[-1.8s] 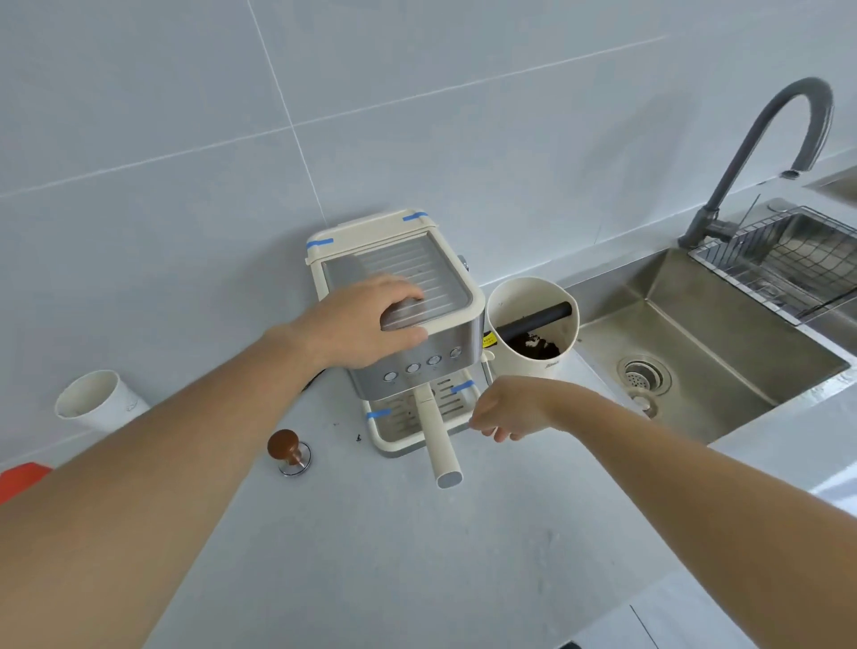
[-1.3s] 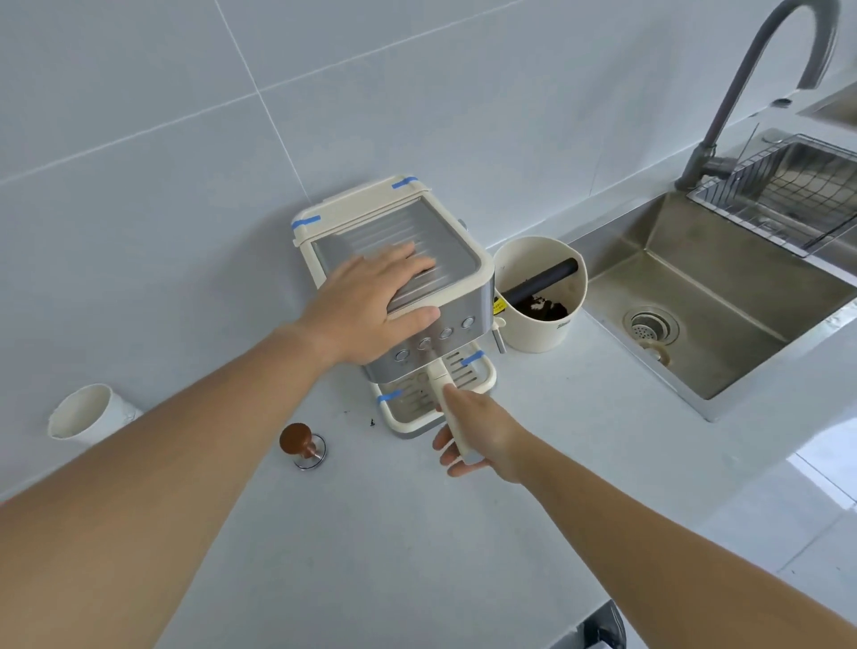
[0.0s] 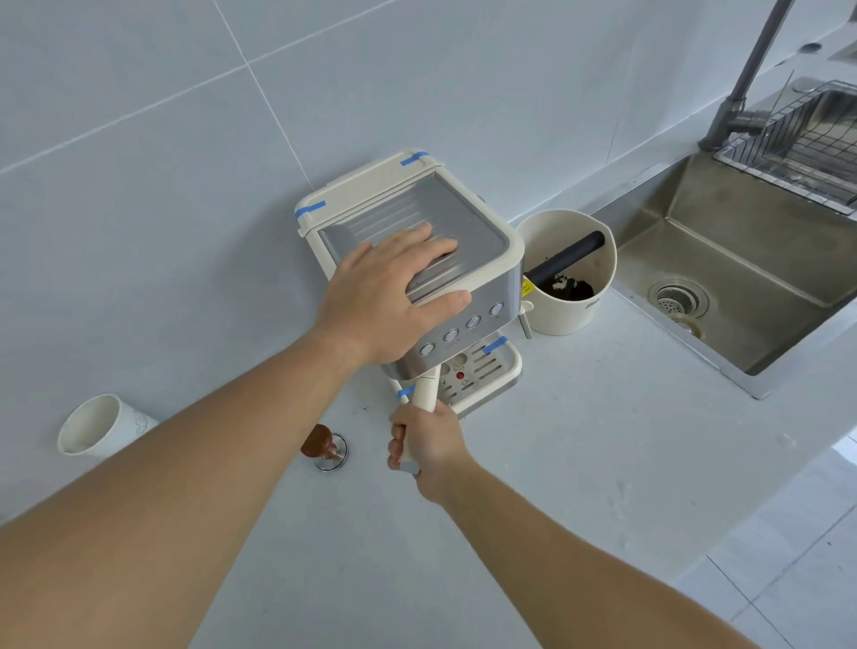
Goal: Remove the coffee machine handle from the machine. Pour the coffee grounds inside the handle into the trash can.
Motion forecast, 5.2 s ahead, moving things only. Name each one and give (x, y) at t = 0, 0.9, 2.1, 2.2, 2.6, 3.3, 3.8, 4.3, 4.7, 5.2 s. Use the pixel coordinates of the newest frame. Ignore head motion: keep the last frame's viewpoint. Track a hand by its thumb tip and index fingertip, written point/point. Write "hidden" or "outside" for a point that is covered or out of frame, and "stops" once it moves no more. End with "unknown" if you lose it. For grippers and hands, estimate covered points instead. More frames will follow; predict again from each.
portafilter with cream handle: (424, 395) (438, 399) (655, 379) (668, 364) (675, 288) (617, 242) (595, 240) (587, 246) (589, 245) (593, 243)
left hand: (461, 289)/(453, 238) (451, 275)/(452, 236) (456, 266)/(443, 229) (460, 263)/(443, 225) (500, 224)/(462, 205) (493, 223)/(454, 206) stops
right hand: (393, 427)/(400, 420) (401, 426)/(409, 426) (639, 428)/(648, 426) (651, 408)/(658, 409) (662, 306)/(652, 330) (609, 265)/(603, 276) (604, 290)/(601, 266) stops

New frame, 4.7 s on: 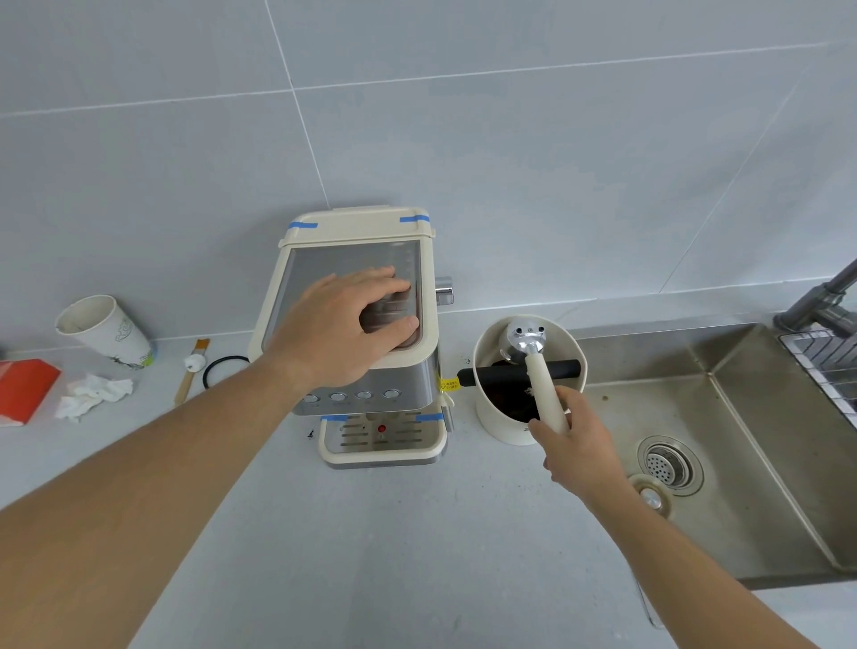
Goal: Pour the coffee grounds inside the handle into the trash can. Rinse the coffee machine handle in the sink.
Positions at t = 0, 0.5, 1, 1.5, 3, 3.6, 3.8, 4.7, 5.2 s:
portafilter with cream handle: (540, 375) (543, 375) (535, 374) (538, 374) (706, 382) outside outside outside outside
left hand: (413, 316)/(408, 281) (412, 317)/(408, 281) (413, 316)/(408, 281) (411, 315)/(407, 281) (478, 298)/(475, 305) outside/(843, 364) outside outside outside
right hand: (535, 423)/(542, 395) (536, 422)/(544, 396) (533, 422)/(540, 399) (534, 415)/(544, 408) (708, 409)/(644, 399) outside/(854, 392) outside outside outside

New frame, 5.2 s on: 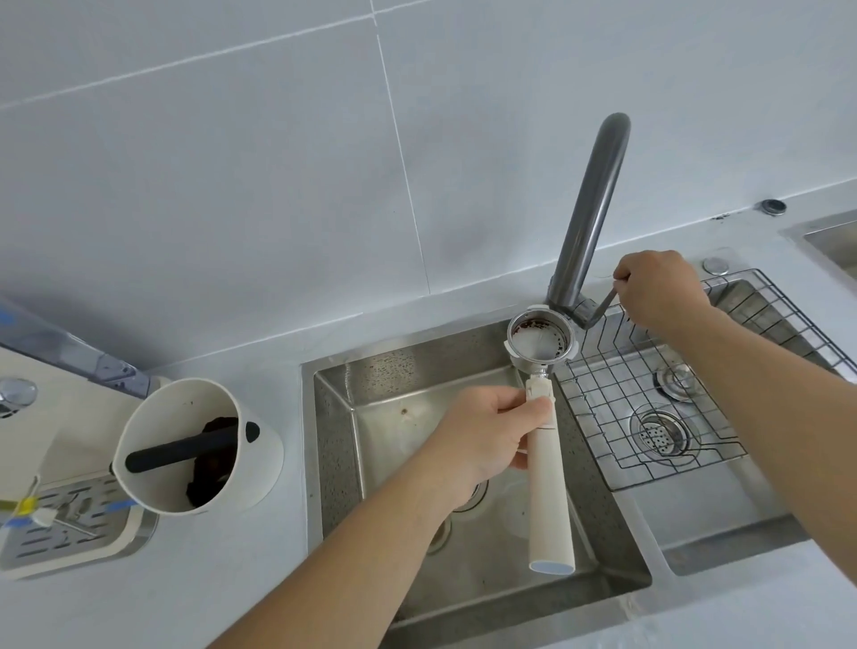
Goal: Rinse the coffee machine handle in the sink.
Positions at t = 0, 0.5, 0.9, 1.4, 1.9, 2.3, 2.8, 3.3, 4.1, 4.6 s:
portafilter with cream handle: (544, 435) (553, 426) (546, 424) (538, 424) (519, 437) (519, 441) (522, 445) (514, 443) (540, 437) (532, 439)
left hand: (552, 405)/(561, 421) (560, 391)/(568, 401) (556, 390)/(568, 405) (543, 394)/(555, 413) (534, 412)/(529, 441) (528, 409)/(528, 436) (538, 416)/(544, 436) (517, 412)/(517, 441) (546, 404)/(558, 418) (541, 409)/(556, 417)

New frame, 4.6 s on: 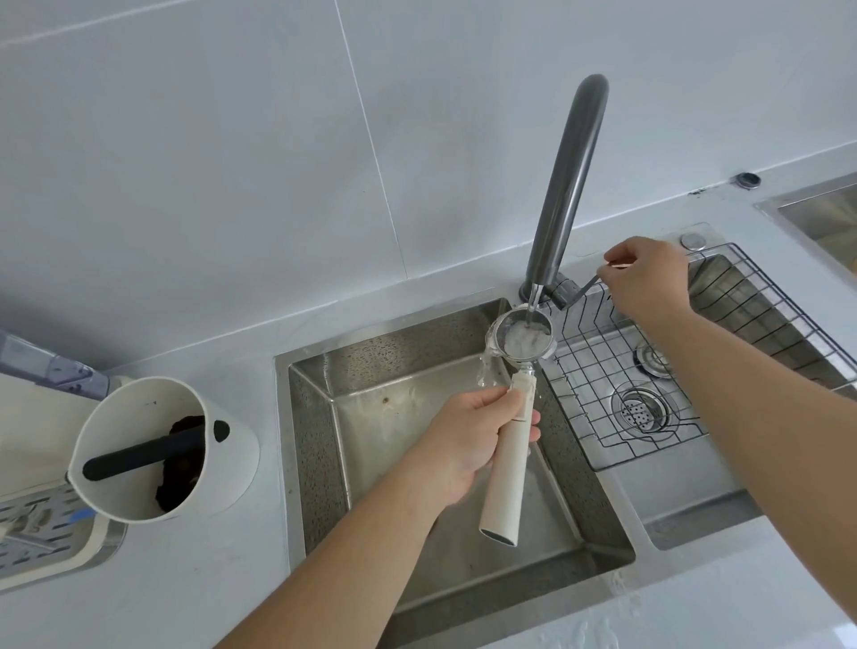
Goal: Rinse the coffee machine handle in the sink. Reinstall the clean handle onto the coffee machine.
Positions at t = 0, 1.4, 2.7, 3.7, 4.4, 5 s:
portafilter with cream handle: (514, 424) (427, 395) (377, 437) (253, 543) outside outside
left hand: (523, 393)/(539, 400) (447, 393)/(442, 373) (399, 421)/(393, 407) (267, 498)/(275, 512) outside outside
right hand: (608, 265)/(608, 257) (600, 273)/(610, 240) (548, 328)/(546, 312) (236, 635)/(236, 618) outside outside

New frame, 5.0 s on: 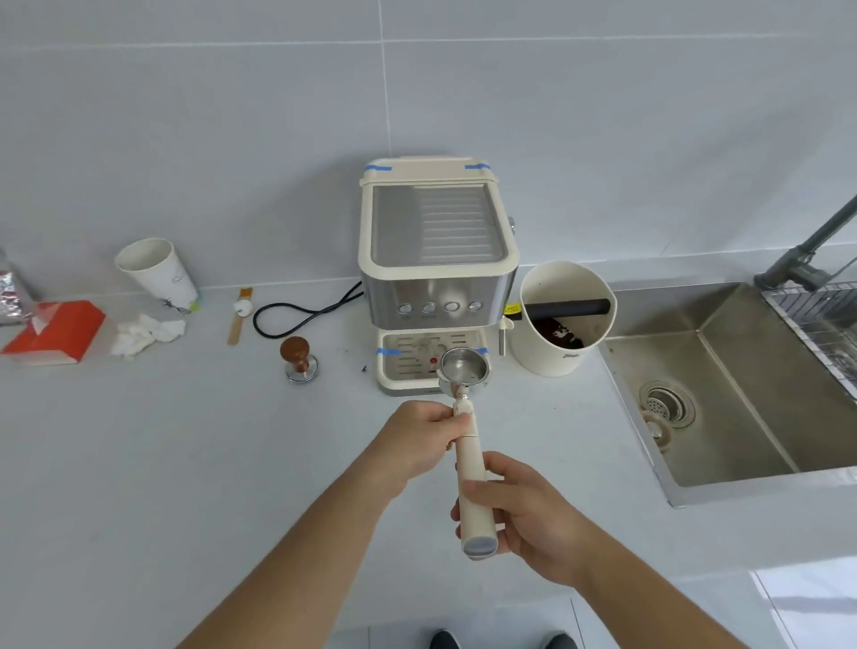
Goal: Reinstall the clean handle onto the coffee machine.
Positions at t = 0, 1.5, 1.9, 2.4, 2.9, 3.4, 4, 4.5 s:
portafilter with cream handle: (469, 446) (419, 360) (398, 352) (370, 342) (393, 352) (424, 358) (438, 359) (440, 359)
left hand: (468, 416)/(463, 437) (456, 238)/(455, 211) (456, 238)/(454, 213) (454, 238)/(453, 211) (455, 238)/(454, 212) (452, 240)/(453, 211) (455, 242)/(454, 212) (447, 236)/(437, 240)
right hand: (459, 489)/(453, 476) (395, 386)/(407, 358) (366, 360)/(383, 347) (340, 340)/(365, 341) (361, 366)/(380, 346) (399, 386)/(403, 358) (419, 392)/(417, 370) (474, 359)/(465, 355)

